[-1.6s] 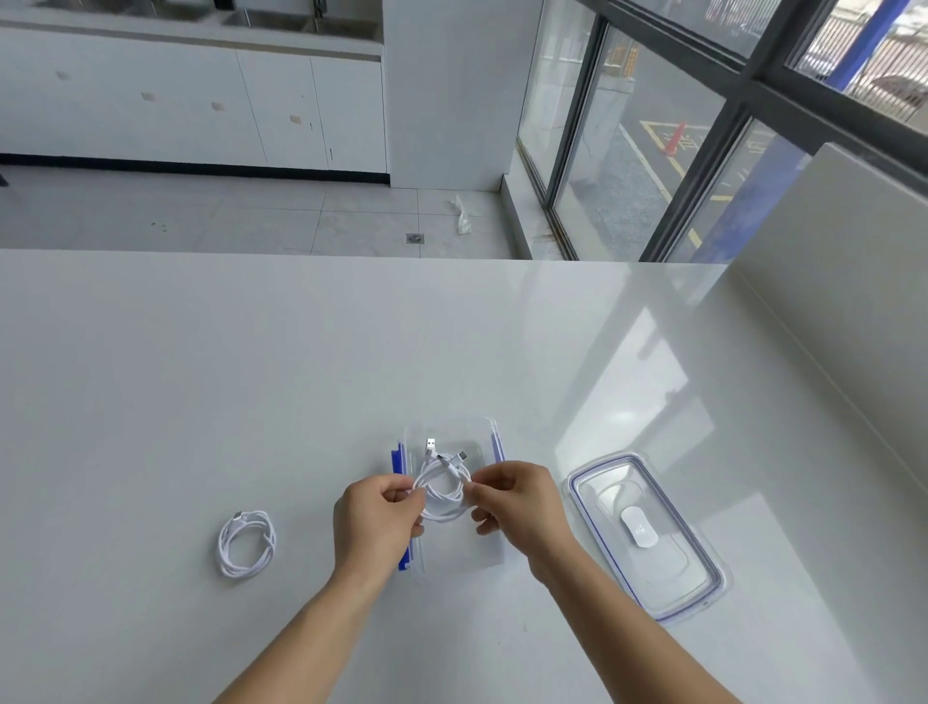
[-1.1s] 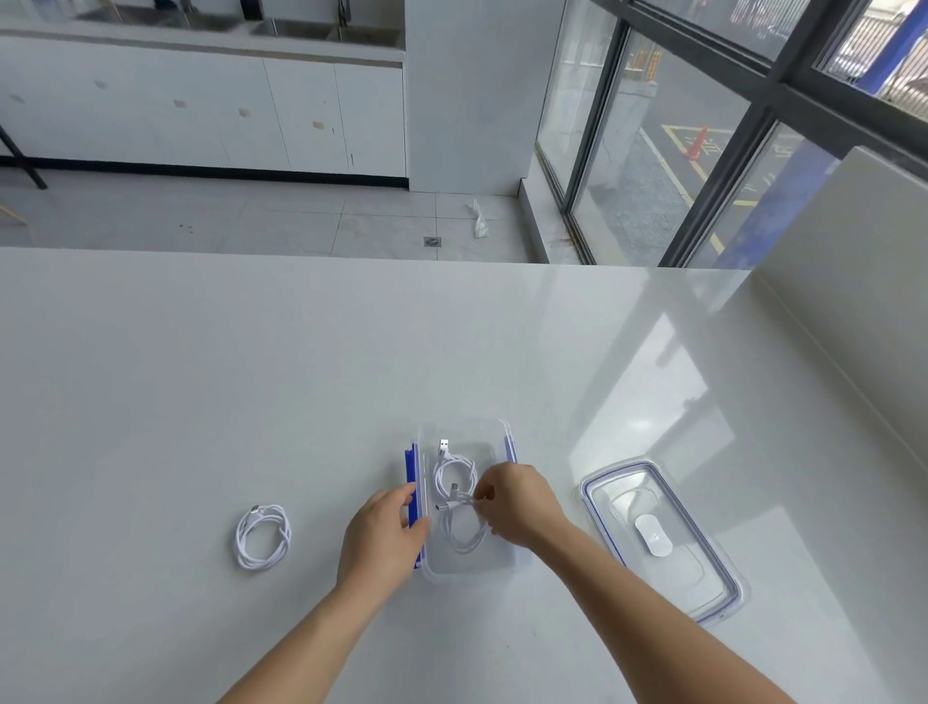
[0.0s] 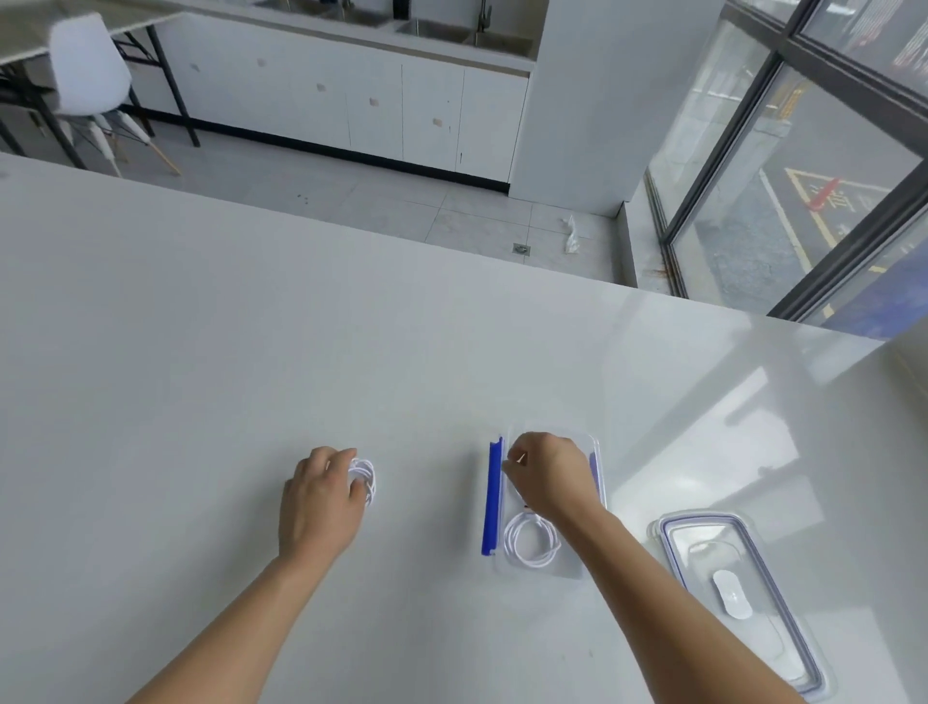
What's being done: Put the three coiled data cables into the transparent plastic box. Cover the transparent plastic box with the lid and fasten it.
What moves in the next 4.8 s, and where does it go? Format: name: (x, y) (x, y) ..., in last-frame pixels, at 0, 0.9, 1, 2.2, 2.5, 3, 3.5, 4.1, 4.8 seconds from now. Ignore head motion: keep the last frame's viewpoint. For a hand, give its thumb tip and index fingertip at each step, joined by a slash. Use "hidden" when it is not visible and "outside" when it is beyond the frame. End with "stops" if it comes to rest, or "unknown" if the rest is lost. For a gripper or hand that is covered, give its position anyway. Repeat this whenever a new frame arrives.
coiled white data cable: (360, 480) (345, 487) (346, 485) (563, 478) (544, 490) stops
left hand: (352, 487)/(349, 463) (311, 495)/(301, 471) (311, 494)/(301, 470) (311, 496)/(300, 472) (356, 490)/(336, 461) (358, 493)/(336, 462) (373, 502)/(352, 475) (512, 508)/(498, 456) (505, 501)/(497, 455)
right hand: (515, 461)/(515, 470) (354, 475)/(380, 474) (364, 476)/(378, 475) (585, 474)/(590, 486) (565, 478)/(567, 482) (563, 479)/(559, 483) (589, 504)/(581, 510) (705, 602)/(701, 606) (721, 632)/(727, 634)

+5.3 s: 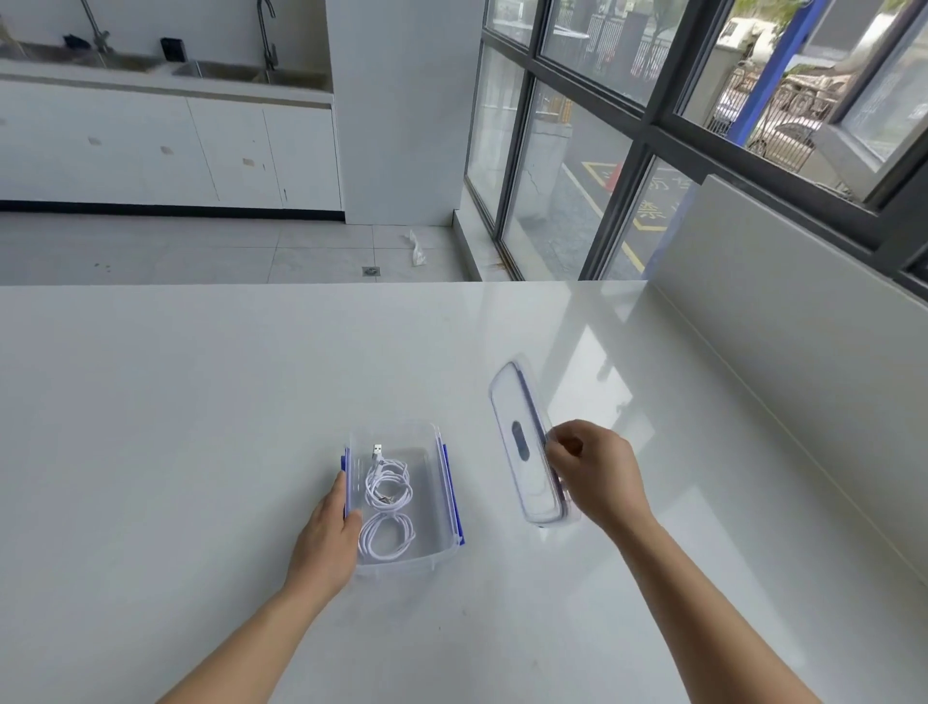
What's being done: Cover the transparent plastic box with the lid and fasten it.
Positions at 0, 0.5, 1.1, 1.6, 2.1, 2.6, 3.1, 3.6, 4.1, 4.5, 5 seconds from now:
clear plastic lid with blue rim: (525, 443) (434, 456) (398, 477) (397, 486) stops
left hand: (351, 509)/(340, 467) (340, 481)/(357, 486) (343, 498)/(342, 500) (350, 502)/(356, 490) (358, 510)/(351, 486) (395, 486)/(368, 461) (329, 493)/(309, 479) (329, 535)/(335, 537) (325, 523)/(344, 522) (358, 503)/(353, 517) (369, 513)/(348, 503)
right hand: (558, 449)/(551, 458) (487, 452)/(469, 457) (439, 485)/(460, 501) (441, 495)/(466, 501) (437, 495)/(444, 495) (415, 474)/(433, 440) (411, 477)/(429, 439) (382, 509)/(397, 474) stops

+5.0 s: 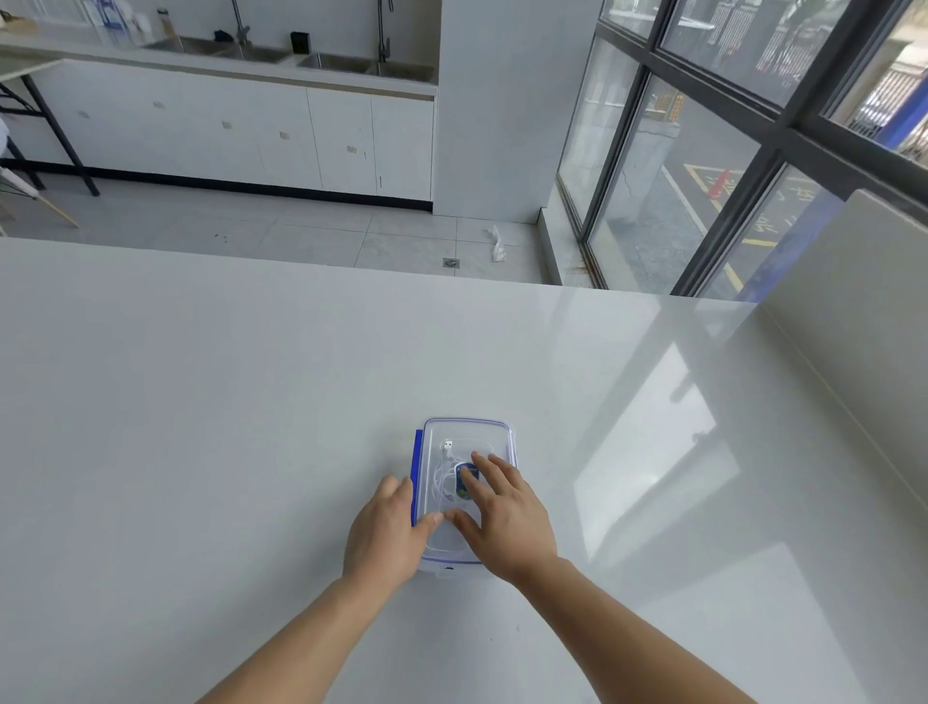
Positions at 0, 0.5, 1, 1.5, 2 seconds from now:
left hand: (438, 510)/(418, 495) (454, 496)/(452, 464) (481, 501)/(464, 460) (481, 499)/(480, 451) (482, 499)/(480, 453)
right hand: (451, 508)/(466, 477) (498, 495)/(473, 463) (519, 498)/(520, 529) (509, 501)/(518, 517) (515, 500)/(519, 516)

